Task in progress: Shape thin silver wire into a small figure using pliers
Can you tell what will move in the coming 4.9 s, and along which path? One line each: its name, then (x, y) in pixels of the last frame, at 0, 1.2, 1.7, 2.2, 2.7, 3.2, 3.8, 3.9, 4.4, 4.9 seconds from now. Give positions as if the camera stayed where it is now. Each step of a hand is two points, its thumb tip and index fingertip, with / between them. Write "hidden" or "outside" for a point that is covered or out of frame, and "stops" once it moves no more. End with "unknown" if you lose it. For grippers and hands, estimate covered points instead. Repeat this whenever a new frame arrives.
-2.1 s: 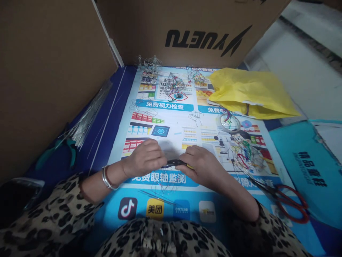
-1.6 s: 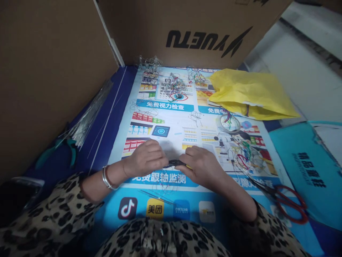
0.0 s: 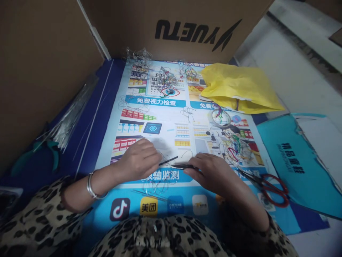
small pliers with yellow and black handles: (187, 167) (181, 165) (180, 165) (180, 164) (182, 161) (178, 161) (176, 161) stops
left hand: (158, 160)/(158, 161) (161, 161)/(166, 160) (160, 160)/(162, 163) (158, 159)/(159, 160) (158, 159)/(162, 158) (157, 159)/(161, 160) stops
right hand: (186, 169)/(192, 170) (181, 168)/(187, 167) (180, 167)/(187, 167) (181, 167)/(185, 164) (182, 164)/(187, 161) (178, 165)/(185, 163) (176, 165)/(182, 162) stops

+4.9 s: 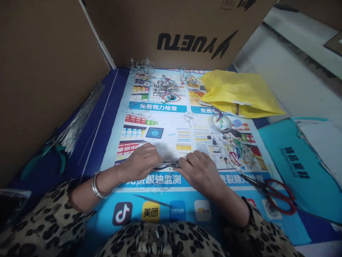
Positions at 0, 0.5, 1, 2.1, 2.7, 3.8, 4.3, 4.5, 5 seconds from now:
small pliers with yellow and black handles: (176, 165) (178, 164) (179, 165) (189, 150) (204, 141) (197, 159) (194, 158) (190, 161) (186, 163)
silver wire figure with black trim: (161, 170) (160, 169) (160, 168) (157, 156) stops
left hand: (159, 163)/(162, 165) (159, 162)/(164, 163) (160, 162)/(163, 163) (152, 145)/(153, 145) (150, 139)/(150, 137) (141, 151)/(146, 148) (167, 172)/(167, 172) (171, 174)/(173, 174) (166, 170)/(169, 165)
right hand: (176, 168)/(183, 165) (177, 167)/(184, 165) (178, 168)/(185, 166) (188, 153)/(194, 153) (203, 141)/(209, 142) (197, 160)/(201, 159) (192, 160)/(192, 158) (186, 162)/(187, 160) (183, 165)/(184, 163)

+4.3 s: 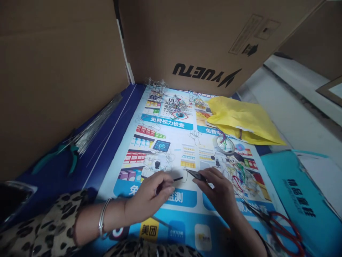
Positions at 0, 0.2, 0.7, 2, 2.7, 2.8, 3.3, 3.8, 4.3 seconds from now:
small pliers with yellow and black handles: (198, 176) (194, 179) (191, 181) (189, 181) (181, 186) (180, 186) (182, 171) (173, 156) (172, 156)
left hand: (172, 188)/(171, 187) (176, 190)/(177, 191) (172, 185)/(175, 181) (164, 176)/(171, 177) (167, 179)/(172, 180) (167, 179)/(172, 180) (159, 164)/(162, 157) (155, 152)/(157, 152) (156, 152)/(158, 155)
right hand: (196, 179)/(197, 177) (191, 180)/(191, 178) (188, 182)/(188, 180) (185, 185)/(186, 181) (175, 190)/(178, 185) (175, 190)/(178, 185) (178, 173)/(181, 171) (170, 159)/(173, 158) (169, 158)/(172, 157)

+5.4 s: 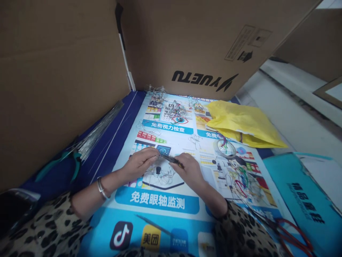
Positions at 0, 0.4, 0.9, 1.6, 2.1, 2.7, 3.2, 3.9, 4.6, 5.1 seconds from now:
small pliers with yellow and black handles: (173, 160) (174, 161) (174, 162) (174, 163) (174, 163) (172, 163) (172, 164) (171, 163) (172, 165) (174, 168)
left hand: (156, 158)/(160, 159) (156, 157)/(159, 160) (157, 158)/(158, 162) (157, 158)/(157, 165) (157, 158)/(156, 165) (158, 157)/(157, 164) (157, 158)/(156, 165) (157, 160)/(158, 162) (157, 163)/(160, 165) (158, 165)/(158, 168)
right hand: (170, 164)/(173, 162) (170, 164)/(173, 161) (170, 165)/(172, 163) (170, 166)/(172, 164) (170, 166)/(172, 164) (168, 165)/(171, 163) (169, 167)/(171, 164) (167, 167)/(170, 166) (167, 168)/(170, 166) (171, 171)/(173, 168)

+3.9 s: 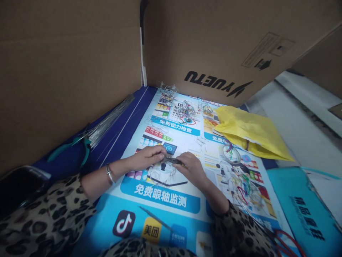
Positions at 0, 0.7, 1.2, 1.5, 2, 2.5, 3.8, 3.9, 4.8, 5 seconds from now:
small pliers with yellow and black handles: (177, 161) (177, 163) (179, 167) (179, 167) (184, 165) (177, 170) (176, 169) stops
right hand: (173, 165)/(175, 163) (172, 165)/(175, 163) (176, 169)/(178, 167) (175, 169)/(177, 165) (180, 166)/(181, 163) (177, 172)/(179, 169) (178, 170)/(179, 169) (178, 170)/(179, 167) stops

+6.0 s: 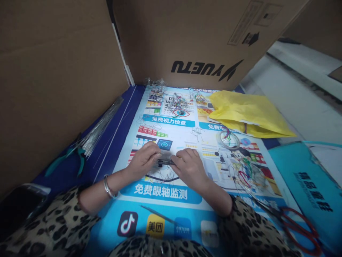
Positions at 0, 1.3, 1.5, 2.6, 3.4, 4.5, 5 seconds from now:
right hand: (171, 163)/(172, 160) (170, 162)/(171, 160) (170, 162)/(171, 160) (171, 164)/(172, 162) (170, 166)/(172, 165) (171, 168)/(174, 167) (171, 168)/(175, 169)

